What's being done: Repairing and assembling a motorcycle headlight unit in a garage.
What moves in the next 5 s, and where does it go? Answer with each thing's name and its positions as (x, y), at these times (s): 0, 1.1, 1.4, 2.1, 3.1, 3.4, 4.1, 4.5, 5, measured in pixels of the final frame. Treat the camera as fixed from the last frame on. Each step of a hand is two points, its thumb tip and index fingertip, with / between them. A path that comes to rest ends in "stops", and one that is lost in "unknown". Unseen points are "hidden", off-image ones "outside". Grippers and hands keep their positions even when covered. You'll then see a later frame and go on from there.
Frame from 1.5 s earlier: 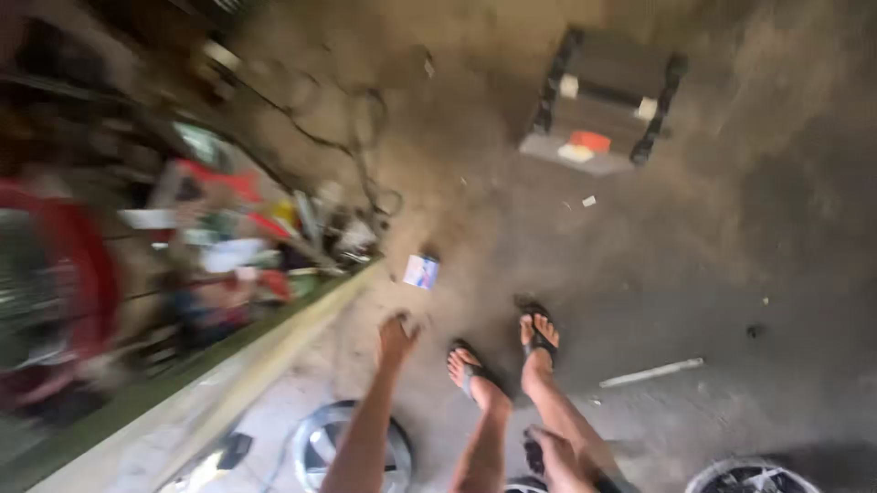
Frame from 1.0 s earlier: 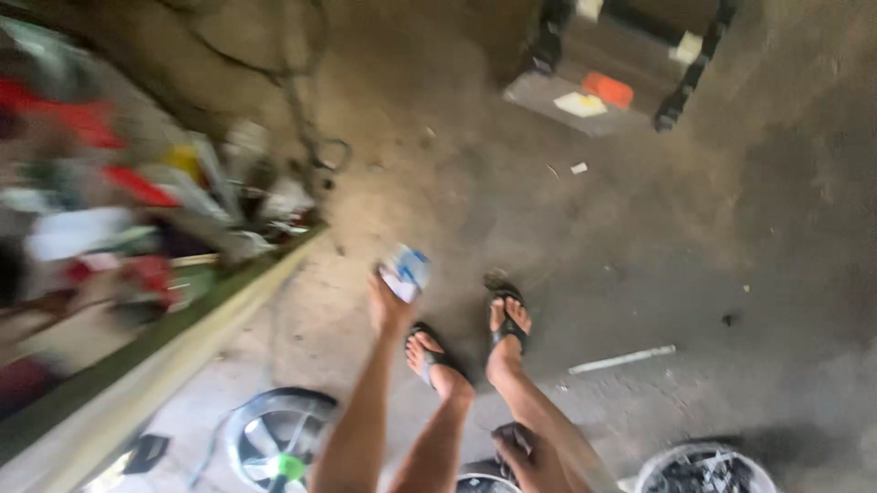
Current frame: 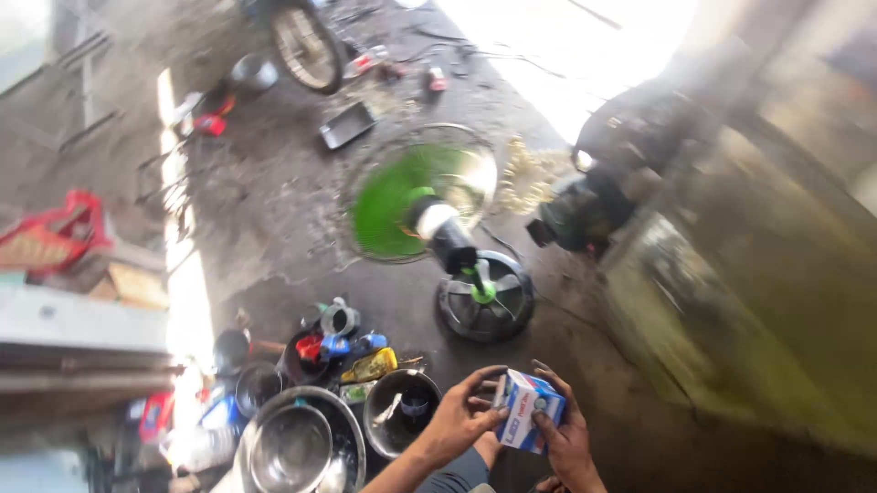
blue and white LED bulb box: (529, 412) (684, 173) (704, 170) (696, 97) (826, 7) outside outside outside outside
round black LED headlight with cable: hidden hidden hidden hidden (814, 11) outside outside outside outside
left hand: (511, 408)/(508, 366) (664, 144)/(681, 125) (709, 117)/(728, 118) (717, 73)/(725, 72) outside outside outside outside outside
right hand: (537, 401)/(543, 366) (694, 192)/(685, 182) (706, 201)/(684, 188) (685, 140)/(671, 129) (808, 32)/(791, 26) outside outside outside outside

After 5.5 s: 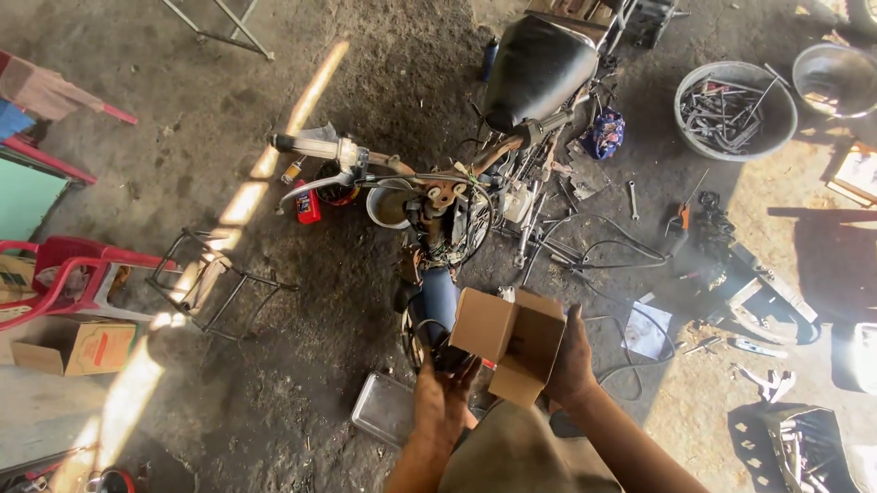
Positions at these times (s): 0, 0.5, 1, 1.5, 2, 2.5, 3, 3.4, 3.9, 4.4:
blue and white LED bulb box: (515, 344) (493, 365) (476, 383) (552, 333) (573, 335) (624, 289) (545, 316) stops
round black LED headlight with cable: (451, 360) (490, 312) (494, 311) (479, 338) (451, 333) (457, 343) (491, 355) (538, 344) (562, 340) (449, 359)
left hand: (424, 352)/(446, 340) (462, 311)/(487, 307) (470, 311)/(492, 306) (469, 316)/(489, 311) (425, 333)/(440, 317) (430, 336)/(447, 324) (449, 351)/(462, 348) (376, 347)/(391, 349) (375, 354)/(394, 350) (430, 364)/(435, 339)
right hand: (576, 303)/(512, 304) (519, 392)/(519, 303) (490, 433)/(471, 336) (576, 370)/(575, 289) (609, 308)/(582, 294) (603, 328)/(564, 320) (487, 375)/(488, 332) (547, 335)/(525, 320) (574, 308)/(550, 325) (455, 383)/(445, 351)

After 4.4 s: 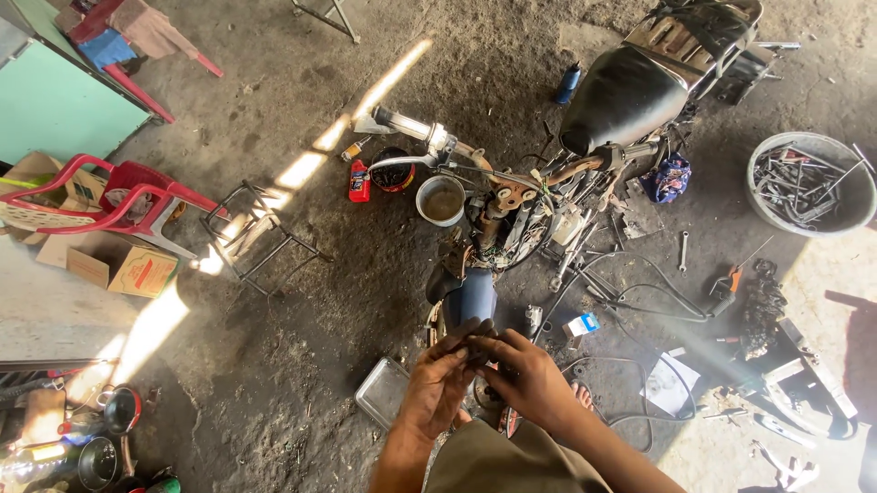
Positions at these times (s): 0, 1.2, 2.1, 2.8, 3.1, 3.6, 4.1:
round black LED headlight with cable: (481, 348) (526, 339) (512, 351) (514, 312) (506, 297) (502, 311) (492, 310)
left hand: (462, 349)/(470, 326) (461, 367)/(474, 348) (511, 386)/(496, 356) (532, 350)/(503, 317) (519, 319)/(493, 288) (511, 325)/(495, 307) (504, 326)/(487, 303)
right hand: (484, 371)/(480, 339) (544, 308)/(536, 296) (535, 321)/(526, 319) (534, 285)/(514, 288) (526, 275)/(511, 264) (523, 293)/(511, 279) (521, 297)/(508, 284)

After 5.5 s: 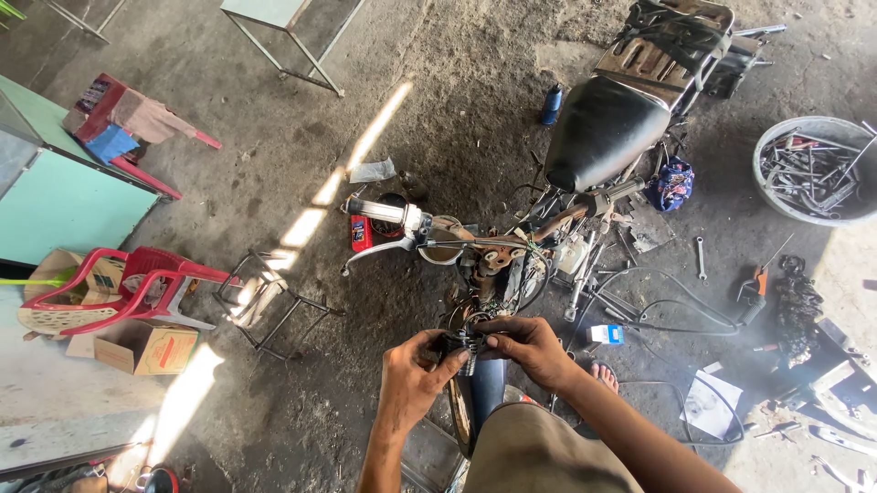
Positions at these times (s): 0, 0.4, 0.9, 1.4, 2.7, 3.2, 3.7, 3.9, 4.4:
round black LED headlight with cable: (466, 342) (467, 338) (501, 366) (506, 406) (507, 387) stops
small silver bolt: hidden hidden hidden (447, 370) (479, 363) stops
left hand: (465, 354)/(450, 339) (470, 354)/(457, 341) (515, 382)/(477, 351) (412, 341)/(446, 338) (469, 344)/(477, 352) (477, 345)/(480, 354) (477, 339)/(485, 348) stops
right hand: (491, 341)/(476, 329) (492, 334)/(476, 322) (511, 323)/(492, 328) (486, 376)/(482, 382) (483, 368)/(485, 372) (488, 372)/(489, 367) (490, 371)/(493, 366) stops

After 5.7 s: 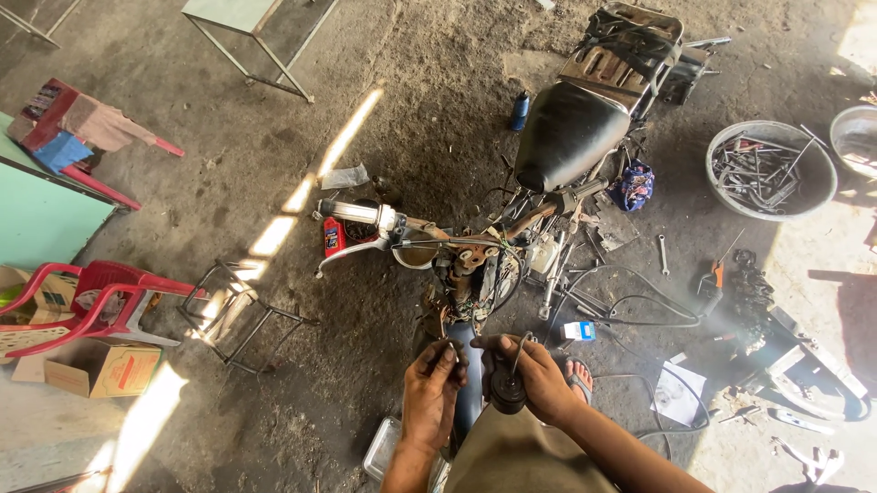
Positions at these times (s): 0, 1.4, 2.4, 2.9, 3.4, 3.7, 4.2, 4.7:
round black LED headlight with cable: (507, 386) (532, 403) (524, 393) (506, 392) (497, 384) (505, 387) (506, 392) (504, 399)
small silver bolt: (454, 353) (508, 376) (502, 368) (485, 366) (485, 358) (492, 361) hidden hidden
left hand: (450, 354)/(454, 350) (506, 383)/(494, 375) (499, 379)/(490, 380) (483, 375)/(474, 375) (477, 367)/(473, 363) (482, 369)/(481, 363) (481, 370)/(482, 357) (482, 386)/(482, 355)
right hand: (505, 341)/(481, 349) (539, 351)/(507, 352) (531, 346)/(505, 342) (507, 352)/(486, 334) (497, 345)/(477, 335) (510, 338)/(479, 343) (496, 350)/(478, 310) (484, 361)/(465, 307)

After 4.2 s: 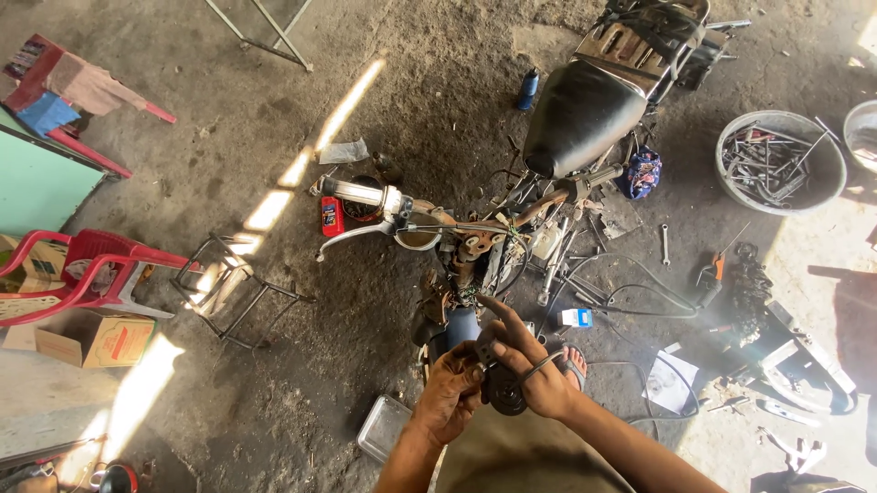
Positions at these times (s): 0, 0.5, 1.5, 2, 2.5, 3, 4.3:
round black LED headlight with cable: (506, 389) (503, 397) (498, 339) (488, 334) (485, 326) (482, 320) (482, 316)
left hand: (481, 365)/(482, 351) (481, 382)/(482, 350) (467, 355)/(476, 350) (466, 350)/(475, 348) (467, 345)/(469, 332) (463, 342)/(464, 331) (483, 349)/(470, 336)
right hand: (498, 347)/(481, 305) (486, 359)/(468, 302) (500, 350)/(486, 306) (509, 340)/(492, 304) (499, 337)/(497, 304) (493, 328)/(502, 310) (493, 322)/(496, 313)

